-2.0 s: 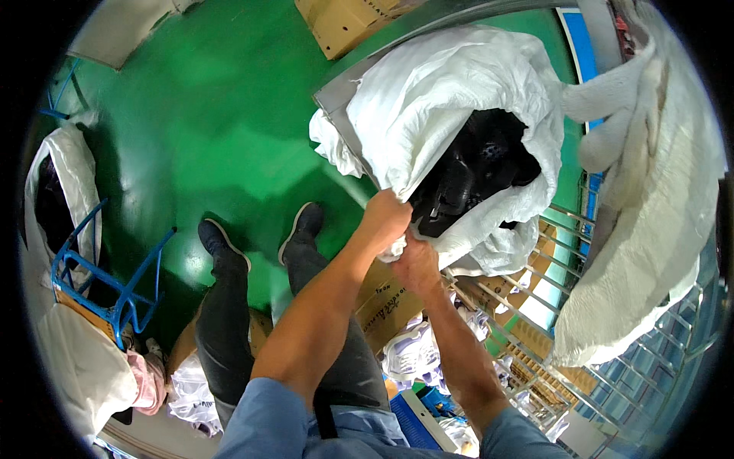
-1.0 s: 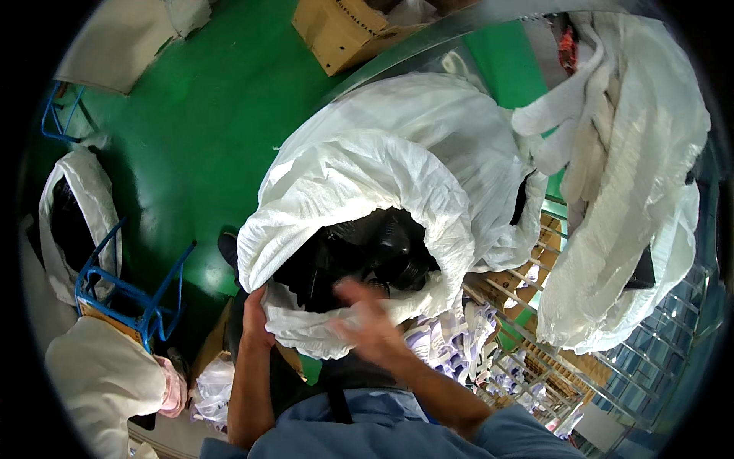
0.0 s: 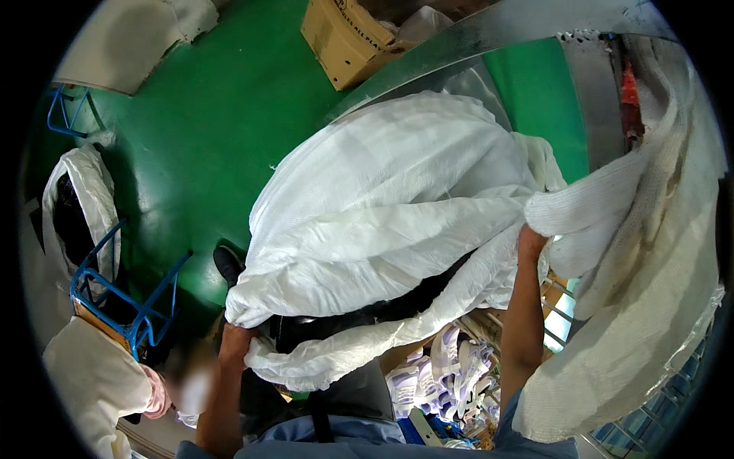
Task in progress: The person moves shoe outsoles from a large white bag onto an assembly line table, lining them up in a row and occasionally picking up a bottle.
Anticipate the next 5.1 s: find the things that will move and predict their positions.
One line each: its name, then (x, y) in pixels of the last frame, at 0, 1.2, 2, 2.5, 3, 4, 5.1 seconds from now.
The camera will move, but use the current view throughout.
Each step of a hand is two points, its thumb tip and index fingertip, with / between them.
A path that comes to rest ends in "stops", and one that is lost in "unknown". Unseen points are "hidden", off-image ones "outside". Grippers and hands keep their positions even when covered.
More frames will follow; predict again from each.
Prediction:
large white woven bag of outsoles: (384, 235) (356, 237) (365, 231) (319, 269) (134, 297) hidden hidden
left hand: (263, 327)/(261, 306) (249, 313)/(251, 303) (253, 318)/(270, 318) (197, 339)/(207, 334) unknown
right hand: (527, 211)/(547, 206) (519, 212)/(516, 208) (522, 213)/(520, 205) (514, 234)/(515, 226) (403, 270)/(416, 247) unknown

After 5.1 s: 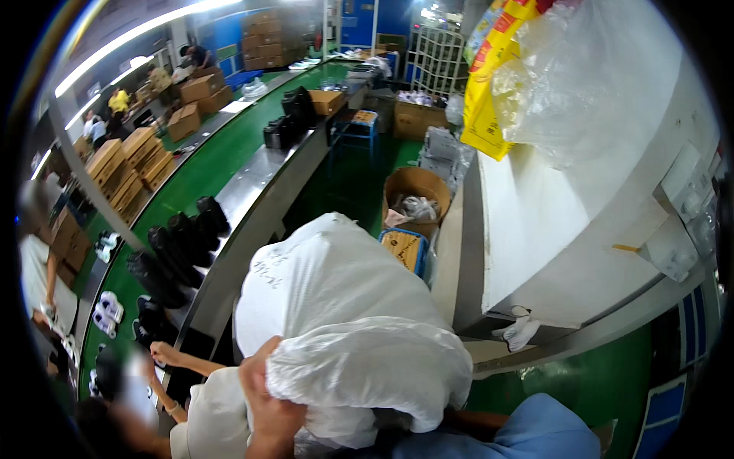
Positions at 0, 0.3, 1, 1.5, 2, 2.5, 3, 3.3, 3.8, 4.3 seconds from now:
large white woven bag of outsoles: (350, 327) (332, 316) (326, 148) (350, 164) (349, 166) (339, 161) (328, 175) (327, 178) (337, 189) (344, 187)
left hand: (301, 363)/(293, 369) (256, 330)/(260, 333) (393, 92)/(387, 69) (376, 85)/(372, 83) (363, 86)/(360, 89) (336, 106)/(336, 113) (311, 142)/(311, 145) (307, 149)/(307, 152) (314, 165)/(311, 166) (312, 172)/(308, 170)
right hand: (438, 353)/(444, 345) (440, 348)/(447, 342) (449, 241)/(457, 239) (466, 159)/(475, 160) (421, 159)/(426, 162) (363, 225)/(368, 230) (349, 230)/(351, 237) (363, 218)/(365, 224) (374, 218)/(375, 226) (386, 213)/(388, 219)

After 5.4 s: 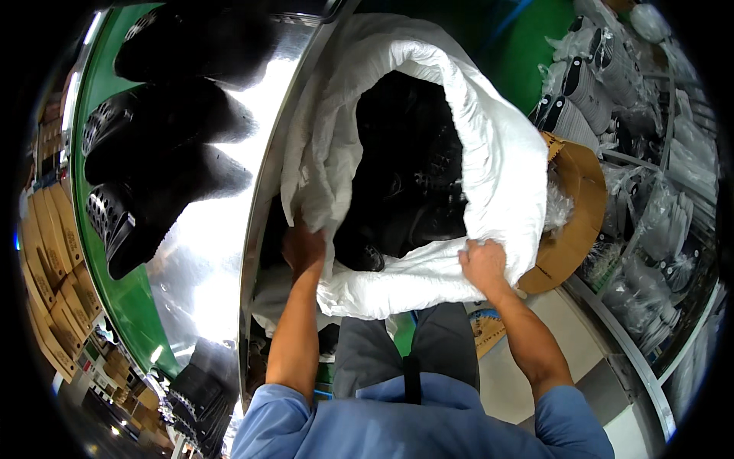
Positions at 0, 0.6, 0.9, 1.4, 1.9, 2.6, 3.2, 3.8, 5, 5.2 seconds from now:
large white woven bag of outsoles: (411, 172) (410, 153) (417, 158) stops
stack of black outsoles: hidden (443, 162) (439, 163) (393, 223) (402, 211) (424, 171) (424, 171) (424, 171) hidden hidden
stack of black outsoles: hidden hidden hidden hidden hidden hidden hidden (389, 136) (413, 173) (409, 250)
left hand: (322, 229)/(292, 208) (307, 222)/(294, 213) (329, 255)/(304, 218) (382, 236)/(363, 200) (360, 225)/(344, 199) (398, 145)/(383, 134) (379, 115)/(371, 116) (363, 105)/(370, 119) (377, 157)/(377, 142) (355, 248)/(347, 181)
right hand: (461, 256)/(470, 250) (434, 155)/(459, 158) (448, 167)/(454, 168) (438, 251)/(464, 197) (413, 245)/(437, 198) (408, 90)/(421, 91) (391, 55)/(408, 61) (404, 130)/(412, 100) (418, 218)/(453, 170) (425, 285)/(471, 242)

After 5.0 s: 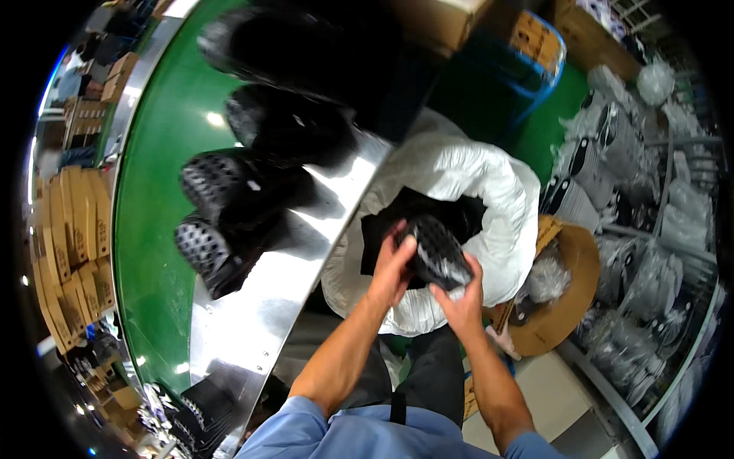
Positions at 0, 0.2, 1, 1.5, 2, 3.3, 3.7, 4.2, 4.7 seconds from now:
stack of black outsoles: (436, 252) (432, 308) (194, 133) (220, 123) stops
left hand: (410, 239)/(409, 223) (397, 306)/(391, 258) (159, 110)/(211, 99) (204, 103)/(238, 78) (165, 170)/(173, 145) (274, 346)/(233, 321) (272, 409)/(270, 413) (416, 422)/(421, 424) (407, 431)/(412, 428)
right hand: (435, 287)/(466, 252) (437, 337)/(473, 308) (236, 194)/(190, 102) (243, 188)/(226, 95) (238, 181)/(227, 104) (244, 325)/(215, 302) (333, 371)/(331, 361) (290, 385)/(253, 372) (301, 355)/(256, 350)

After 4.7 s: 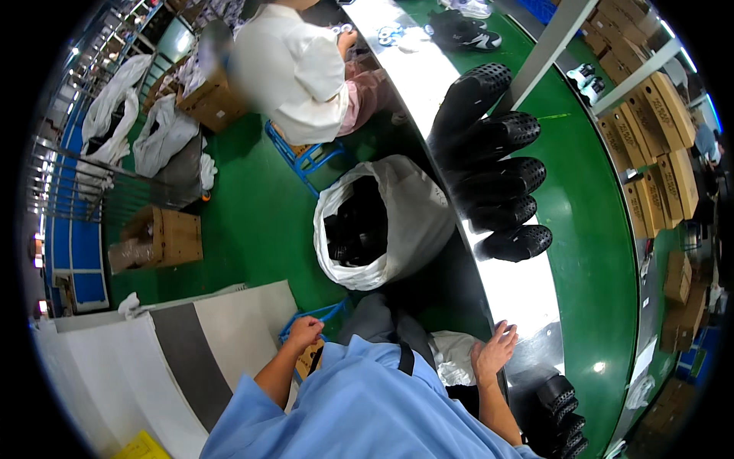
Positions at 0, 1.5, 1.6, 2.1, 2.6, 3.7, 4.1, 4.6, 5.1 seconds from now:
large white woven bag of outsoles: (382, 221) (391, 245) (393, 243) (379, 233) (371, 248) stops
left hand: (322, 321)/(322, 325) (326, 320)/(323, 317) (328, 313)/(325, 310) (317, 347)/(314, 346) (261, 317)/(258, 318) (178, 189)/(179, 192) (156, 139)/(157, 143) (140, 112)/(140, 115) (134, 96)/(133, 100)
right hand: (478, 344)/(506, 321) (490, 296)/(487, 294) (483, 294)/(483, 295) (415, 274)/(422, 263) (417, 320)/(429, 325) (192, 126)/(198, 126) (149, 96)/(153, 94) (127, 111)/(122, 107) (123, 117)/(116, 117)

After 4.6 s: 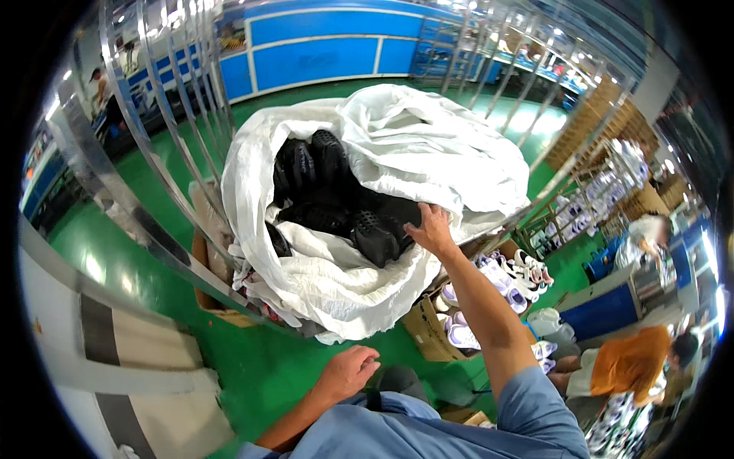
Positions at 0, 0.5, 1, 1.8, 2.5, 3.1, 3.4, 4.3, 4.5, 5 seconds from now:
stack of black outsoles: (399, 218) (399, 218) (398, 213) (402, 210) (387, 196) stops
stack of black outsoles: (276, 240) (276, 240) (276, 240) (276, 240) (263, 246) (262, 235) (262, 247) (267, 255) stops
left hand: (375, 364)/(372, 355) (430, 289)/(421, 280) (418, 234)/(394, 228) (394, 245)/(362, 225) (280, 268)/(264, 261) (261, 254)/(253, 248) (256, 240)/(249, 248) (257, 244)/(251, 253) (254, 240)/(246, 247) (263, 233)/(261, 237)
right hand: (408, 228)/(420, 202) (397, 218)/(401, 181) (406, 206)/(397, 216) (414, 217)/(405, 205) (397, 215)/(383, 201) (257, 263)/(272, 228) (264, 273)/(271, 234) (267, 239)/(271, 247) (266, 247)/(272, 252) (266, 249)/(278, 230)

